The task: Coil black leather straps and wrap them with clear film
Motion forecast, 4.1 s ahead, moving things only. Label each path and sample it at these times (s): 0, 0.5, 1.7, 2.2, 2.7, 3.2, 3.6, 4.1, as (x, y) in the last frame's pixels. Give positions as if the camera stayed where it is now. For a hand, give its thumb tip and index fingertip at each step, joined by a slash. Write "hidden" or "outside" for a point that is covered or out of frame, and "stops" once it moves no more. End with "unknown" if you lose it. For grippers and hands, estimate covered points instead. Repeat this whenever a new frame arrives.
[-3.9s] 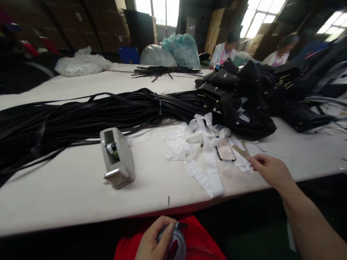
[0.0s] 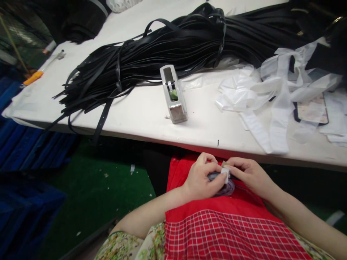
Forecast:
coiled strap in clear film: (223, 183) (216, 188) (204, 181) (173, 148) (176, 150) (171, 154) (170, 151) (177, 150)
small brown and white cardboard strip: (225, 173) (222, 179) (211, 174) (175, 147) (176, 149) (173, 153) (172, 150) (179, 149)
left hand: (227, 175)/(225, 176) (225, 180)/(220, 175) (213, 173)/(213, 166) (179, 150)/(178, 140) (181, 152)/(181, 142) (177, 155)/(175, 147) (176, 153)/(174, 145) (183, 152)/(182, 142)
right hand: (223, 167)/(224, 174) (222, 170)/(225, 181) (222, 177)/(207, 167) (187, 148)/(179, 146) (186, 152)/(177, 152) (169, 98)/(172, 105) (176, 117)/(180, 123) (179, 150)/(188, 157)

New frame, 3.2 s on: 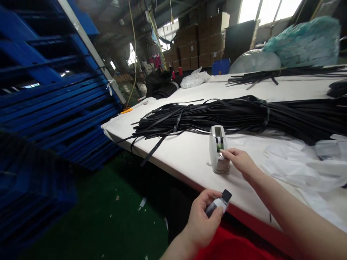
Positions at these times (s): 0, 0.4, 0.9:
coiled strap in clear film: (218, 204) (217, 201) (225, 203)
small brown and white cardboard strip: (220, 205) (219, 201) (227, 203)
left hand: (226, 209)/(221, 198) (224, 206)/(220, 195) (230, 208)/(228, 196)
right hand: (221, 150)/(220, 155) (225, 167)/(226, 174) (232, 204)/(238, 217)

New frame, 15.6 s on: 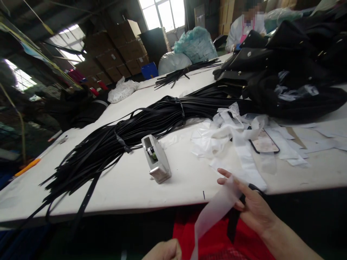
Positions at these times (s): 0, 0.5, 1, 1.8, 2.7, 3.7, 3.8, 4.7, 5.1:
black leather strap: (248, 191) (241, 190) (220, 214) (227, 204) (232, 221) (234, 221) (236, 220) (243, 242) outside
clear film sleeve: (214, 209) (185, 222) (182, 228) (184, 246) (195, 240) (199, 233) (200, 235) (200, 248) (204, 259)
right hand: (231, 176)/(221, 172) (212, 181)/(211, 190) (184, 230)/(187, 233) (201, 198)/(198, 203) (198, 229)/(201, 234) (204, 223)/(209, 228) (203, 223)/(207, 224) (208, 246)/(209, 254) outside

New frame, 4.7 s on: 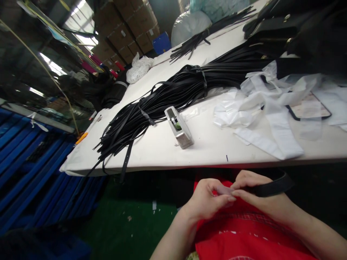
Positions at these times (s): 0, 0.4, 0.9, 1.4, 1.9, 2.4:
black leather strap: (269, 188) (279, 201) (276, 194) (274, 188) (272, 182) (257, 184)
clear film sleeve: (225, 191) (229, 197) (229, 192) (230, 187) (230, 182) (221, 188)
left hand: (239, 199)/(236, 204) (244, 205)/(236, 209) (246, 203)/(236, 202) (249, 207)/(236, 204) (245, 187)/(238, 196) (232, 168)/(224, 173)
right hand: (233, 190)/(233, 195) (235, 198)/(239, 207) (229, 184)/(233, 191) unknown

